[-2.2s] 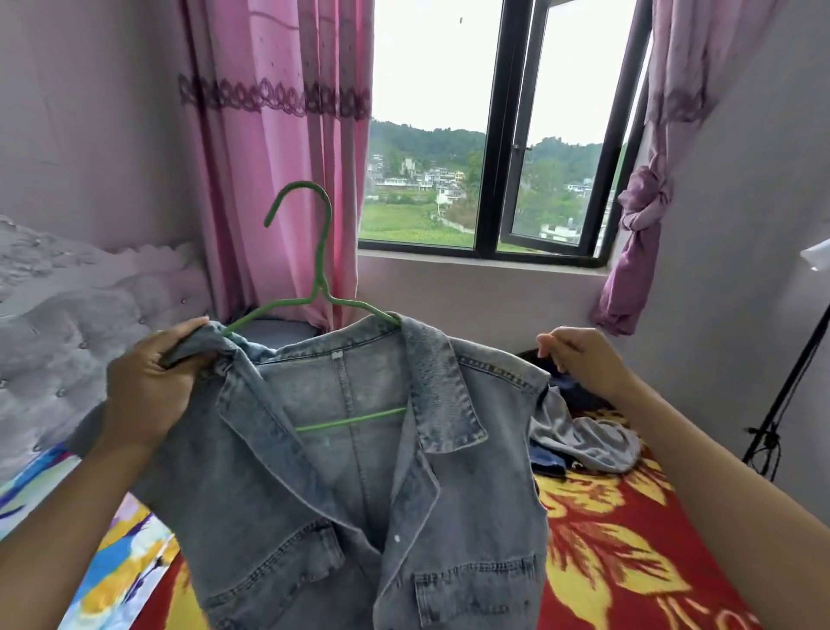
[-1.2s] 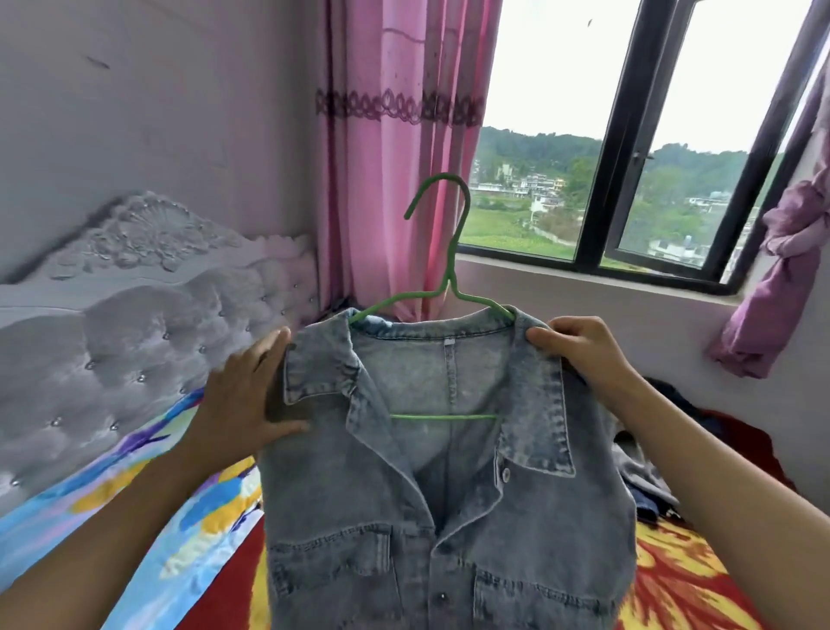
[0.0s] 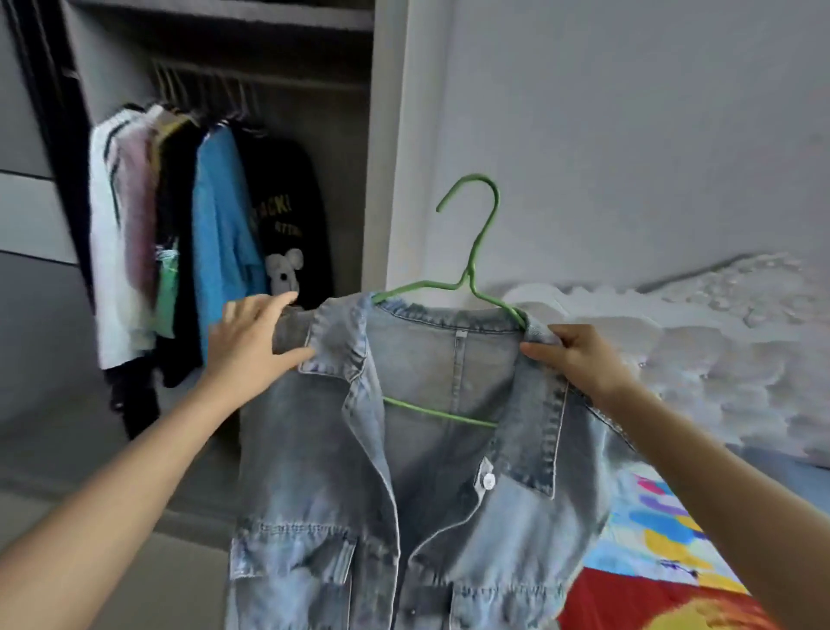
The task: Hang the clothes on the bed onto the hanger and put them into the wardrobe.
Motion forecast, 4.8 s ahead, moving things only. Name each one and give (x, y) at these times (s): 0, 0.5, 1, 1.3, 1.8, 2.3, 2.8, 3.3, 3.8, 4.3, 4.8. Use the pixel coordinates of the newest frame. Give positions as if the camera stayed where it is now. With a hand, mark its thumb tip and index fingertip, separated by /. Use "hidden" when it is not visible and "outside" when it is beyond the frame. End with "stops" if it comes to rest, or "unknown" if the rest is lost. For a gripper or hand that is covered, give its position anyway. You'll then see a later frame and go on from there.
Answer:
sleeveless denim vest: (421, 487) (266, 394) (276, 311) (288, 246) (263, 188) (257, 192) (249, 186) stops
green wire hanger: (460, 318) (316, 258) (269, 180) (283, 140) (264, 95) (252, 107) (254, 112) (254, 112) (254, 112) (254, 112) hidden
lime green wire hanger: hidden (393, 149) (393, 149) (393, 149) (393, 149) (393, 149) (393, 149) (387, 153) (397, 136) (370, 180) (314, 255)
left hand: (308, 350)/(289, 296) (86, 311)/(65, 268) (95, 266)/(78, 232) (169, 193)/(158, 166) (206, 138)/(201, 121) (209, 137)/(214, 123) (260, 156)/(263, 164) (294, 183)/(302, 185) (293, 186)/(301, 189) (310, 211)/(317, 185) (310, 304)/(328, 250)
right hand: (517, 350)/(529, 361) (339, 295)/(343, 306) (279, 219)/(271, 224) (284, 172)/(285, 176) (266, 124)/(265, 127) (258, 134)/(251, 137) (349, 148)/(365, 145) (371, 150)/(373, 169) (369, 142)/(384, 161) (350, 181)/(338, 200) (294, 267)/(261, 276)

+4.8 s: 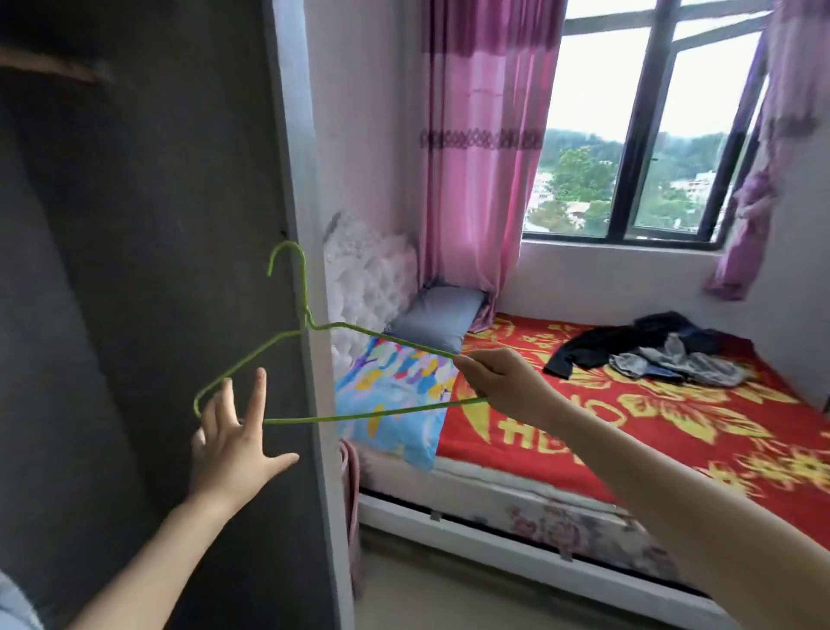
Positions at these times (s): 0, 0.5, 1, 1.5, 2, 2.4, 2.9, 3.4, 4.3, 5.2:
lime green wire hanger: (318, 370) (631, 478) outside outside hidden hidden hidden hidden hidden outside
left hand: (298, 453)/(249, 369) (528, 563)/(524, 447) (730, 626)/(748, 526) outside unknown
right hand: (454, 358)/(481, 385) outside outside outside unknown

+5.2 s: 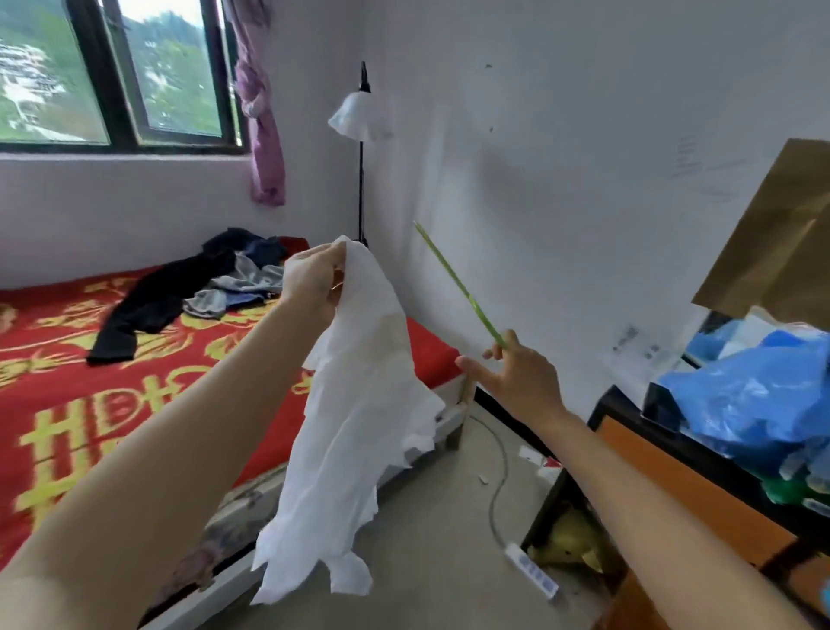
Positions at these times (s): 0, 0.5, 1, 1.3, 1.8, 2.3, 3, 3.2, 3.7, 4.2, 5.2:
lime green wire hanger: (486, 322) (290, 293) (246, 194) (168, 208) (167, 219) (156, 277) (125, 235) (121, 184) (154, 126) (242, 147) (281, 156)
white shirt: (350, 422) (189, 334) (159, 310) (191, 295) (160, 292) (147, 309) (123, 301) (143, 281) (172, 233) (162, 251) (160, 246)
left hand: (357, 246)/(358, 248) (104, 200)/(102, 202) outside (121, 280)/(104, 280) (146, 254)/(140, 271) (143, 292)/(144, 285) (143, 298)/(141, 305) (143, 287)/(163, 309) (207, 253)/(206, 261) (118, 234)/(122, 238) (88, 232)/(97, 246)
right hand: (468, 361)/(491, 355) (289, 296)/(298, 292) (232, 199)/(241, 196) (166, 220)/(177, 209) (156, 228)/(169, 229) (154, 289)/(163, 283) (125, 251)/(136, 245) (127, 198)/(129, 188) (173, 138)/(177, 132) (248, 154)/(245, 151) (276, 156)/(279, 152)

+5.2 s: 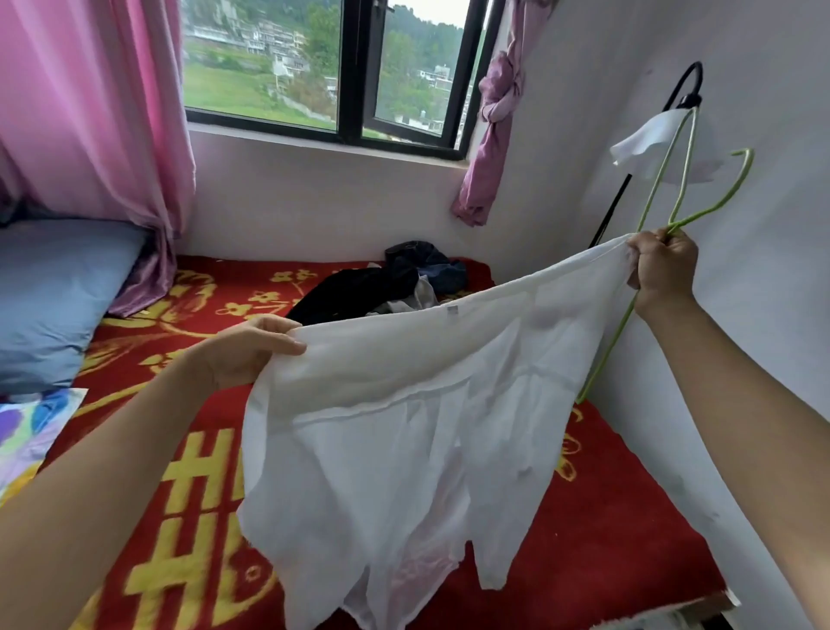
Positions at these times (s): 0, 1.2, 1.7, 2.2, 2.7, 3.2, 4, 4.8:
lime green wire hanger: (648, 247) (442, 354) (364, 347) (385, 275) (389, 329) (388, 386) (294, 408) (429, 317)
white shirt: (415, 435) (335, 444) (277, 447) (307, 442) (307, 468) (284, 496) (200, 440) (227, 464)
left hand: (304, 367)/(307, 364) (306, 304)/(333, 303) (178, 263)/(162, 282) (174, 300)/(178, 312) (183, 344)/(197, 317) (176, 286)/(174, 317) (4, 97)/(59, 141) (0, 323)/outside
right hand: (630, 239)/(657, 241) (400, 337)/(427, 344) (351, 337)/(377, 334) (375, 277)/(402, 267) (370, 327)/(394, 313) (354, 370)/(373, 371) (273, 408)/(275, 395) (404, 309)/(421, 295)

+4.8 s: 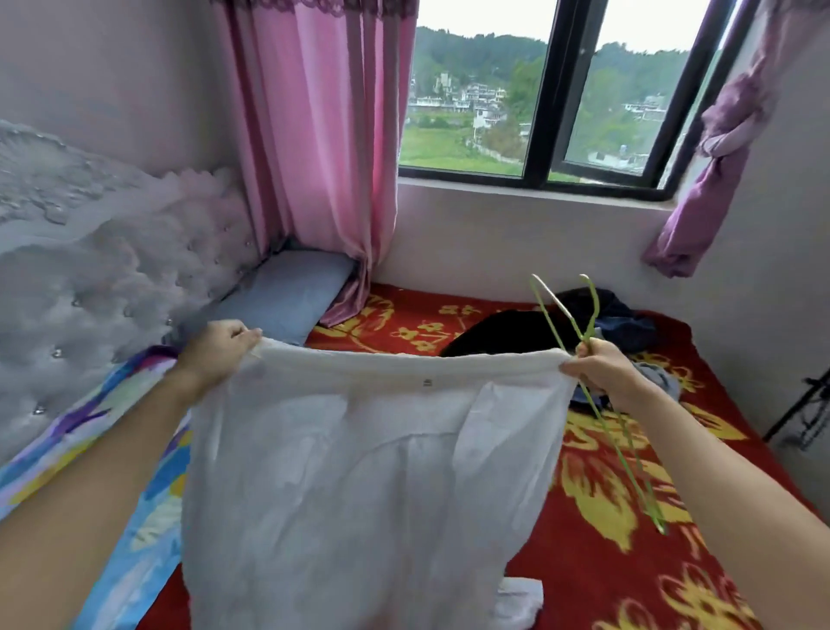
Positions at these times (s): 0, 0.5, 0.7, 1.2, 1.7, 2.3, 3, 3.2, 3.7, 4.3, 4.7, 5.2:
lime green wire hanger: (590, 383) (563, 430) (528, 485) (476, 454) (454, 458) (455, 450) (415, 285) (390, 271) (382, 330) (391, 271) (372, 228) (142, 356)
white shirt: (370, 481) (391, 549) (389, 557) (376, 527) (381, 524) (365, 507) (300, 440) (299, 441) (380, 451) (418, 417) (377, 383) (230, 541)
left hand: (255, 330)/(245, 354) (345, 357)/(335, 376) (346, 360)/(339, 383) (314, 325)/(321, 350) (360, 332)/(346, 338) (387, 351)/(388, 346) (275, 242)/(280, 213) (242, 241)/(260, 218) (260, 307)/(272, 293) (270, 265)/(272, 257) (205, 269)/(191, 210) outside
right hand: (561, 369)/(583, 357) (574, 379)/(577, 419) (526, 433)/(551, 468) (484, 406)/(495, 448) (481, 405)/(492, 456) (510, 397)/(467, 422) (338, 471)/(376, 445) (409, 448)/(412, 462) (572, 297)/(582, 297) (545, 262)/(552, 236) (491, 241)/(524, 259) (315, 307)/(351, 324)

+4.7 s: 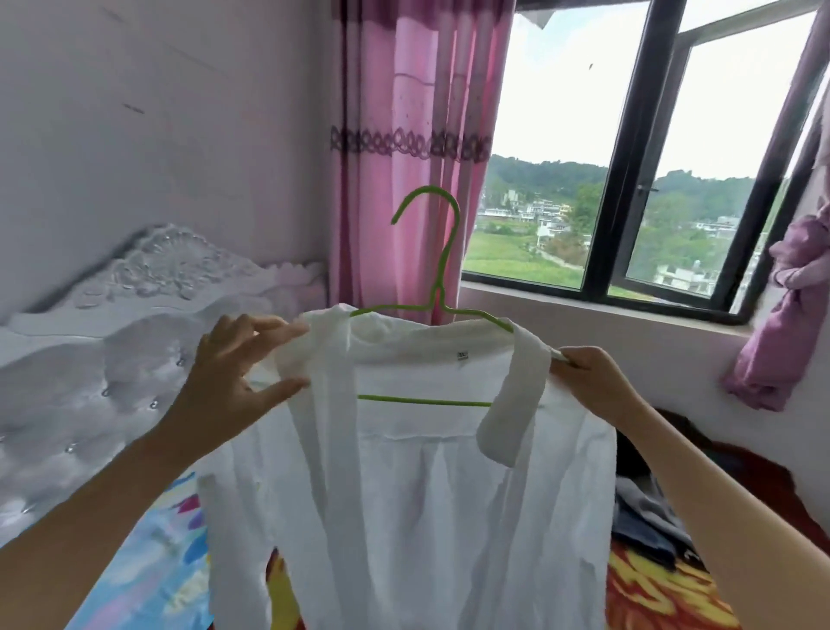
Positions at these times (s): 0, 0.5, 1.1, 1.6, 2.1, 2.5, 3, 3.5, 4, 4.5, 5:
lime green wire hanger: (434, 344) (253, 430) hidden hidden hidden hidden hidden hidden hidden hidden hidden
white shirt: (421, 481) (276, 615) hidden hidden hidden hidden hidden hidden hidden hidden hidden
left hand: (310, 368)/(308, 323) outside unknown
right hand: (538, 361)/(567, 382) (380, 403)/(406, 421) unknown

